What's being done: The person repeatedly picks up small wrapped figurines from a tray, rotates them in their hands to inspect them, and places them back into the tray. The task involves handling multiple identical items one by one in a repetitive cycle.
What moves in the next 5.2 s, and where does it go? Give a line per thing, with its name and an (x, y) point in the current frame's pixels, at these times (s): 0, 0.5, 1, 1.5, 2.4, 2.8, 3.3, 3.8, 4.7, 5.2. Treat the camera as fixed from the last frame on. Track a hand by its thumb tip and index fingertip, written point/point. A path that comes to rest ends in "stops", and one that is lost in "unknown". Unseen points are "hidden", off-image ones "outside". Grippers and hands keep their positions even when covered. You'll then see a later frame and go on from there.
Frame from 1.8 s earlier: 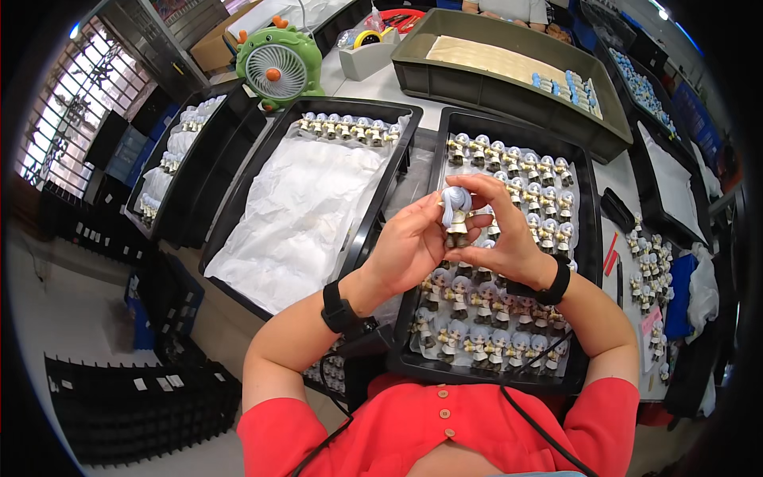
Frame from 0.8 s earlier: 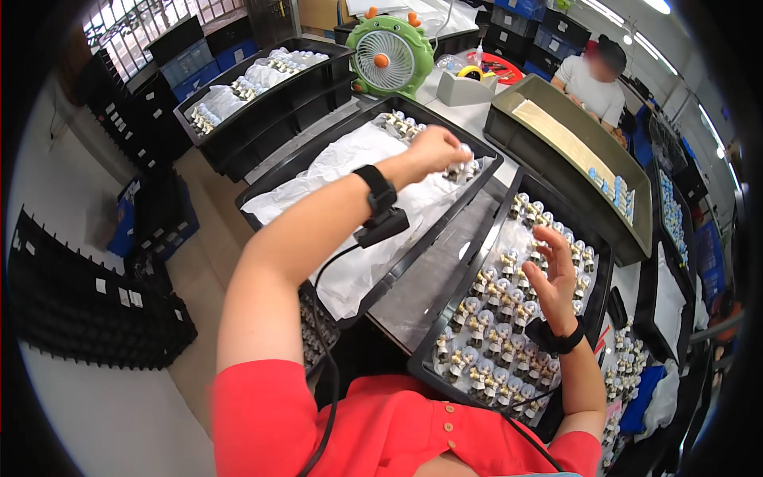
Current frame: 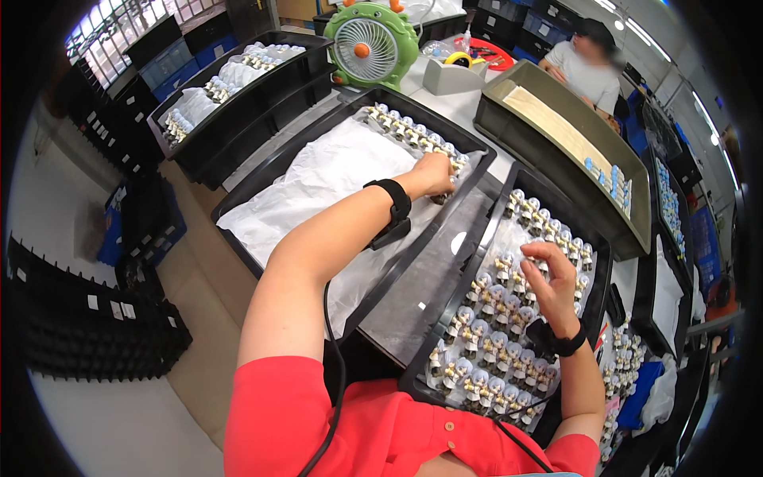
white-haired figurine: (503, 267) (500, 262) (520, 249) (500, 264) (527, 248) (523, 251) (522, 250) (530, 251) (523, 258) (520, 256)
left hand: (451, 190)/(448, 176) (502, 176)/(499, 162) (517, 252)/(518, 212) (513, 250)/(516, 228) (518, 238)/(517, 229) (523, 251)/(517, 232) (528, 258)/(517, 228) (518, 243)/(525, 231) (522, 232)/(544, 243) (521, 235)/(542, 241)
right hand: (525, 264)/(526, 251) (499, 278)/(505, 247) (521, 257)/(530, 226) (487, 285)/(486, 254) (514, 277)/(545, 228) (508, 284)/(533, 229) (503, 291)/(537, 229) (517, 280)/(560, 228) (502, 288)/(541, 230) (501, 290)/(531, 230)

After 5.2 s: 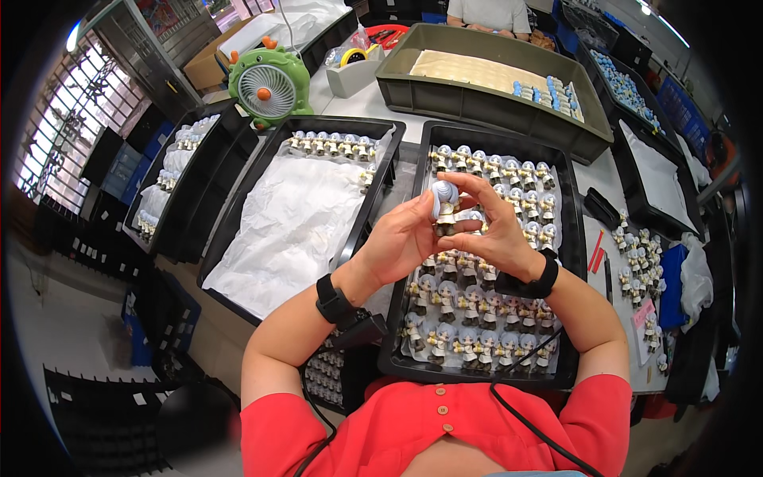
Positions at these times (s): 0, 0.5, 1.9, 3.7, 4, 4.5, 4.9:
white-haired figurine: (445, 206) (416, 168) (353, 177) stops
white-haired figurine: hidden hidden (478, 227) (466, 221) (465, 220) (450, 215) (447, 196)
left hand: (429, 188)/(462, 182) (409, 158)/(422, 154) (352, 165)/(350, 157) unknown
right hand: (443, 246)/(444, 178) (454, 229)/(450, 168) unknown

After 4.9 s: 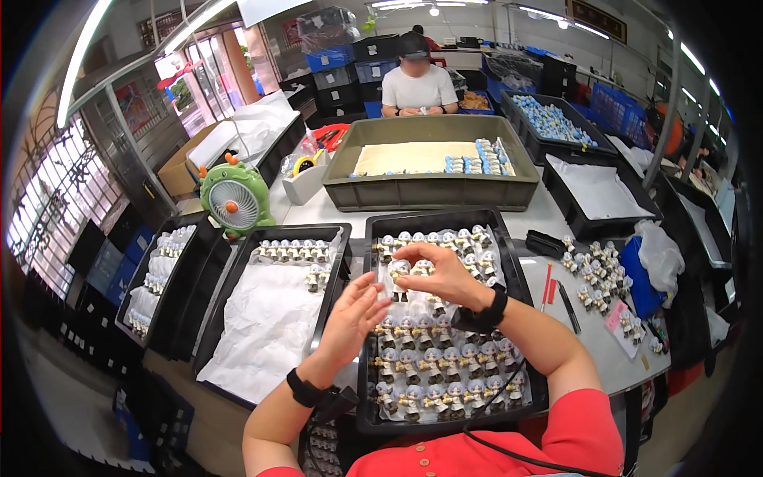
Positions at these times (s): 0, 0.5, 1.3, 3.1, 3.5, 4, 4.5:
white-haired figurine: (399, 279) (397, 289) (391, 293) (388, 293) (388, 302) (384, 305) (388, 297)
left hand: (374, 292)/(377, 276) (390, 295)/(382, 268) (382, 293)/(382, 270) (370, 288)/(379, 270) (396, 306)/(395, 283) (374, 299)/(395, 279) (372, 288)/(396, 277)
right hand: (403, 284)/(399, 259) (399, 315)/(385, 265) (396, 317)/(387, 265) (395, 316)/(385, 271) (394, 323)/(377, 282) (390, 332)/(383, 268) (389, 330)/(387, 262)

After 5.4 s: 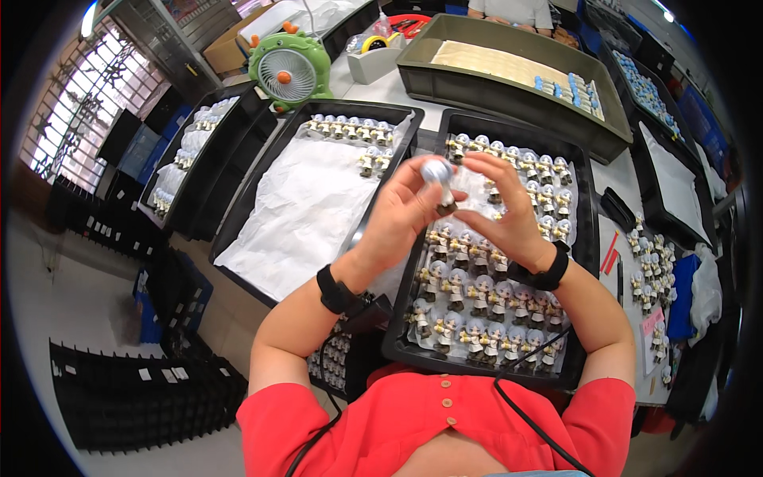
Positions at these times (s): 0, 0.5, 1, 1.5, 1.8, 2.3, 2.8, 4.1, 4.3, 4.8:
white-haired figurine: (440, 185) (343, 138) (357, 156) (349, 158) stops
white-haired figurine: hidden hidden (495, 187) (495, 187) (506, 189) (497, 182) (468, 162) (451, 193) (453, 192) (456, 198)
left hand: (433, 181)/(438, 156) (354, 138)/(346, 128) (359, 158)/(356, 143) (355, 151)/(350, 137) (458, 189)/(474, 191) outside (437, 180)/(439, 152) (435, 188)/(444, 173) (433, 187)/(440, 173) (438, 187)/(463, 184)
right hand: (462, 213)/(467, 163) (489, 178)/(494, 142) (499, 167)/(500, 140) (512, 158)/(510, 142) (498, 191)/(503, 168) (497, 198)/(499, 162) (471, 187)/(478, 136) (451, 231)/(455, 164) (453, 230)/(456, 162) (449, 232)/(463, 157)

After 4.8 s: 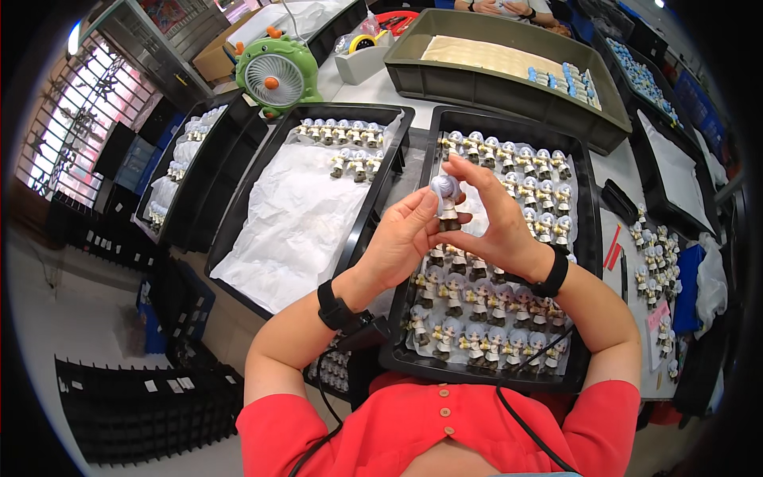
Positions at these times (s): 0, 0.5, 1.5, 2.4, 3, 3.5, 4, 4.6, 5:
white-haired figurine: (447, 202) (443, 198) (444, 197) (320, 160) stops
white-haired figurine: hidden hidden hidden hidden (504, 189) (473, 189) (449, 200) stops
left hand: (428, 190)/(455, 185) (426, 187)/(447, 170) (421, 185)/(447, 168) (329, 159)/(320, 148) (329, 153)/(319, 143) (435, 191)/(432, 153) (444, 202)/(446, 178) (427, 194)/(444, 173) (425, 192)/(441, 174)
right hand: (442, 237)/(451, 158) (442, 236)/(453, 163) (443, 235)/(455, 176) (470, 188)/(473, 144) (496, 197)/(497, 176) (474, 195)/(474, 164) (455, 231)/(453, 177) (449, 238)/(451, 161) (451, 235)/(455, 158)

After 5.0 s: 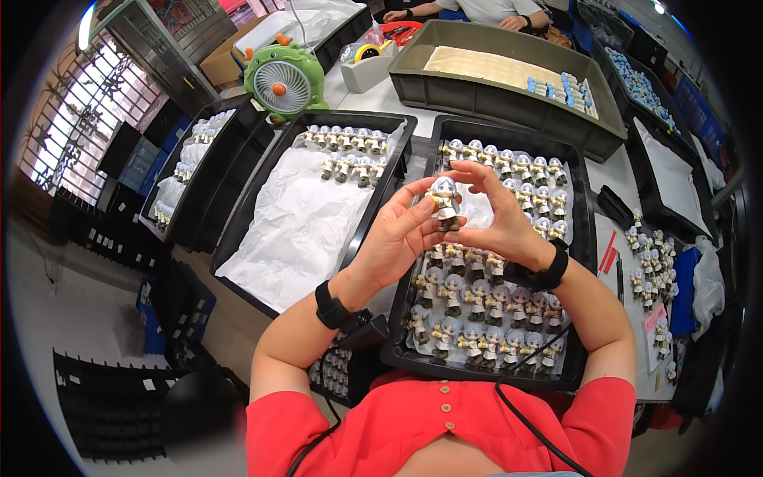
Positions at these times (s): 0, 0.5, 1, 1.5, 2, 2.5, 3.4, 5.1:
white-haired figurine: (445, 204) (445, 213) (442, 212) (443, 214) (429, 198) (431, 189) (310, 153) (316, 168)
left hand: (427, 196)/(442, 180) (434, 200)/(454, 192) (433, 200)/(460, 191) (425, 192)/(457, 190) (412, 187)/(432, 179) (426, 193)/(425, 179) (317, 155)/(307, 147) (325, 128)/(327, 123)
right hand: (451, 237)/(455, 164) (449, 239)/(449, 169) (443, 246)/(442, 179) (443, 245)/(442, 185) (449, 226)/(452, 199) (457, 207)/(453, 191) (472, 191)/(466, 175) (507, 203)/(502, 189)

